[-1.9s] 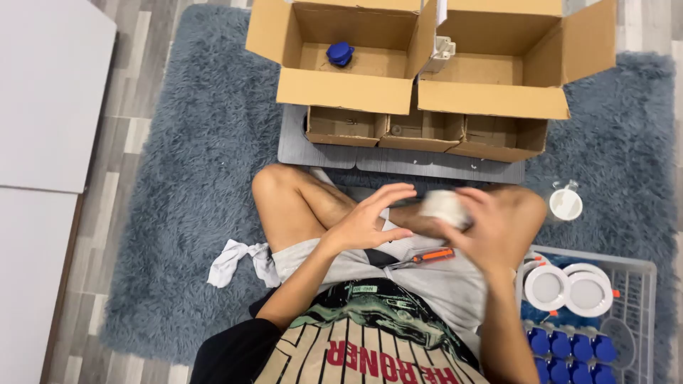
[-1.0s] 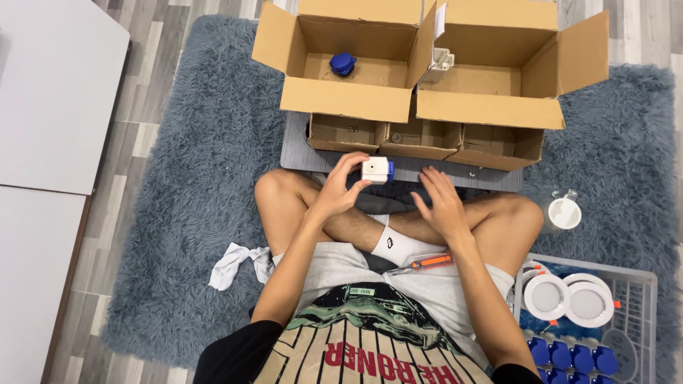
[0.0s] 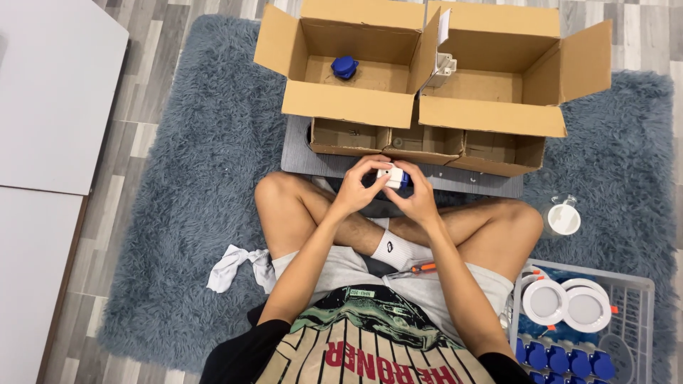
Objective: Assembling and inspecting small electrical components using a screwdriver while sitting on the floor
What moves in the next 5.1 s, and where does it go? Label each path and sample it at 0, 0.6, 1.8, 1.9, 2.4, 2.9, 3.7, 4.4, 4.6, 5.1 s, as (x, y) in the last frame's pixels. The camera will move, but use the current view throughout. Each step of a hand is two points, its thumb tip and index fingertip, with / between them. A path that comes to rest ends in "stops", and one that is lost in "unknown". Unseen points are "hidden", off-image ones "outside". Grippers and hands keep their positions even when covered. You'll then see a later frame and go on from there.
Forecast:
orange-handled screwdriver: (416, 269) (416, 269) (416, 269) (416, 269) (416, 269) (415, 266) (418, 290) (421, 313) (420, 313) (417, 237)
small white plastic cap: (384, 173) (382, 172) (382, 173) (386, 168) (413, 142) (422, 141) hidden hidden hidden hidden
left hand: (388, 177)/(391, 167) (387, 175)/(391, 167) (386, 178)/(392, 169) (383, 176)/(390, 168) (420, 150)/(410, 149) (408, 270)/(408, 260) (413, 280)/(411, 275) (400, 299)/(389, 294) (406, 302)/(394, 297) (400, 242)/(405, 233)
right hand: (383, 187)/(395, 163) (383, 187)/(394, 163) (382, 186)/(393, 164) (382, 186)/(393, 164) (380, 186)/(394, 163) (378, 183)/(393, 157) (409, 267)/(414, 262) (377, 289)/(390, 284) (375, 287)/(379, 276) (419, 248)/(420, 231)

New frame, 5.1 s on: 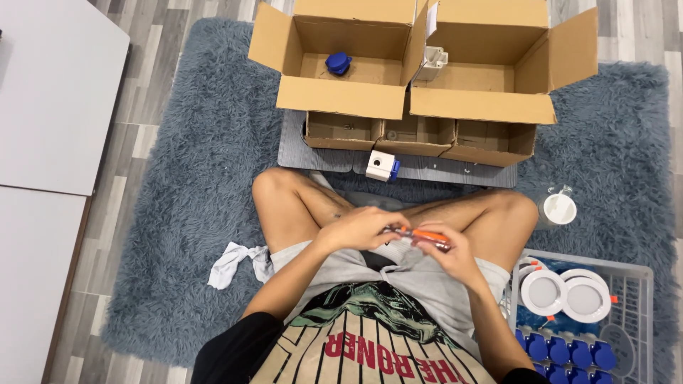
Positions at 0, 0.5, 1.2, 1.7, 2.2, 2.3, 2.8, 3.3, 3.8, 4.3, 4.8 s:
orange-handled screwdriver: (414, 234) (453, 198) (449, 196) (450, 196) (448, 196) (448, 195) stops
left hand: (398, 239)/(402, 231) (389, 186)/(396, 160) (391, 179)/(393, 165) stops
right hand: (416, 245)/(417, 228) (486, 209)/(486, 202) (482, 203)/(481, 196) (470, 204)/(473, 192) (473, 200)/(471, 192) (471, 203)/(474, 192) (471, 197)/(471, 188) (474, 195)/(474, 187) stops

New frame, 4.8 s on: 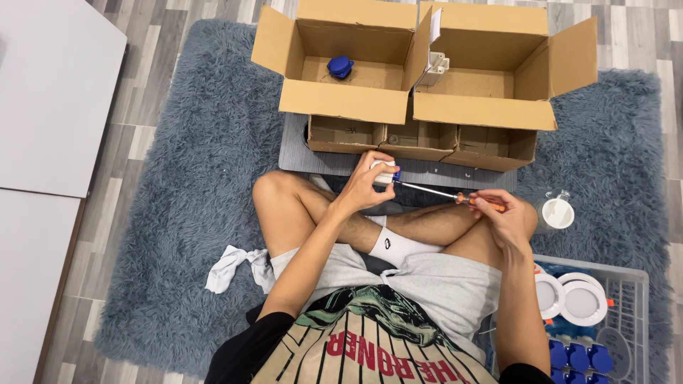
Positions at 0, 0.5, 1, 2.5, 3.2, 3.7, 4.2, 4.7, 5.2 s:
left hand: (392, 186)/(396, 172) (393, 186)/(397, 171) (394, 186)/(397, 171) (354, 135)/(352, 136) (395, 183)/(399, 156) (390, 188)/(400, 177) (397, 183)/(398, 181) stops
right hand: (475, 199)/(479, 189) (478, 196)/(479, 188) (479, 194)/(477, 190) (488, 208)/(491, 200) (497, 202)/(492, 191) (497, 205)/(491, 198) (490, 207)/(485, 199) (490, 200)/(477, 198) (487, 199)/(473, 195)

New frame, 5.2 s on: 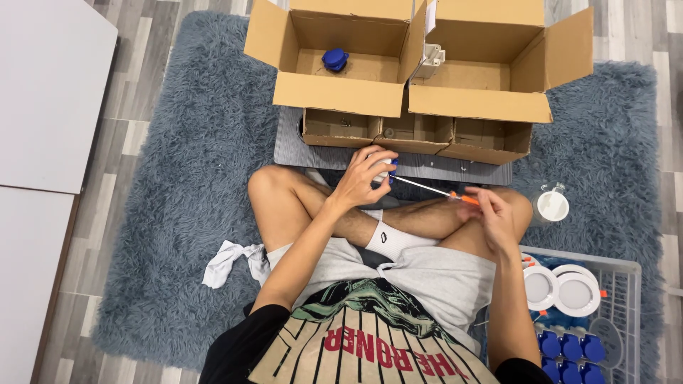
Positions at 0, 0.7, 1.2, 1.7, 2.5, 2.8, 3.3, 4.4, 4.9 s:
right hand: (481, 192)/(467, 188) (476, 190)/(470, 187) (475, 189)/(468, 188) (477, 184)/(468, 188) (471, 201)/(473, 193) (477, 188)/(466, 191) (465, 204)/(473, 186) (480, 193)/(470, 190) (472, 206)/(473, 196)

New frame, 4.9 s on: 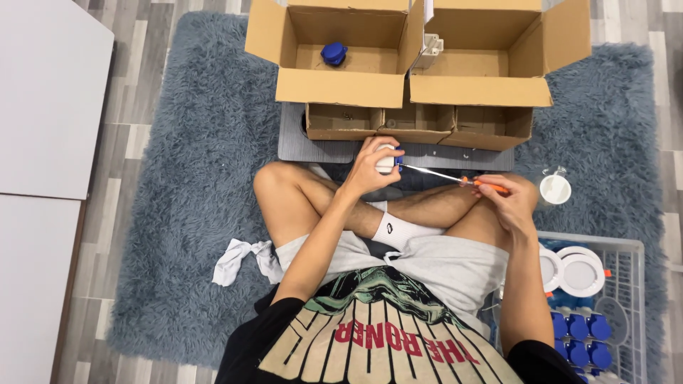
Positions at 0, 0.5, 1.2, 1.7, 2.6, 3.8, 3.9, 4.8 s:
orange-handled screwdriver: (458, 179) (459, 182) (461, 176) (460, 174) (461, 179) (465, 167) (465, 168) (457, 174)
left hand: (398, 169)/(403, 154) (399, 165)/(406, 152) (400, 161)/(404, 148) (401, 159)/(406, 147) (401, 158)/(402, 148) (400, 159)/(395, 131) (398, 159)/(395, 132) (398, 158)/(398, 152)
right hand: (479, 187)/(480, 177) (481, 183)/(473, 179) (480, 188)/(483, 177) (476, 176)/(478, 189) (472, 194)/(477, 178) (501, 184)/(496, 171) (502, 183)/(498, 172) (493, 177)/(490, 171)

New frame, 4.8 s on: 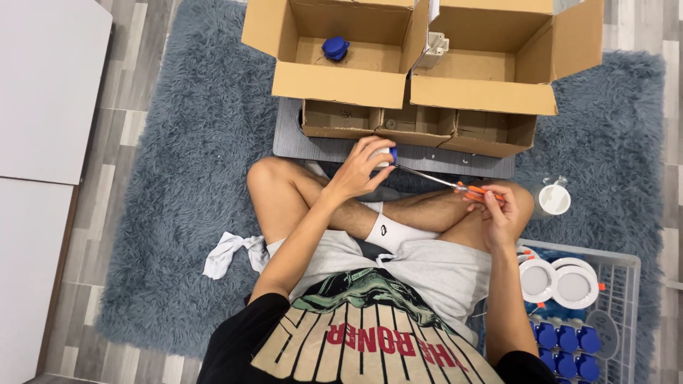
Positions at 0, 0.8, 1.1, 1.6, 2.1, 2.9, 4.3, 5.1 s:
left hand: (393, 167)/(393, 161) (390, 167)/(392, 163) (390, 168)/(393, 164) (391, 169)/(394, 165) (387, 172)/(394, 166) (390, 171)/(394, 165) (399, 171)/(395, 141) (395, 173)/(398, 164)
right hand: (489, 192)/(486, 185) (489, 188)/(483, 181) (482, 186)/(472, 186) (481, 183)/(467, 179) (465, 196)/(470, 181) (474, 188)/(471, 183) (489, 196)/(487, 183) (505, 194)/(499, 191)

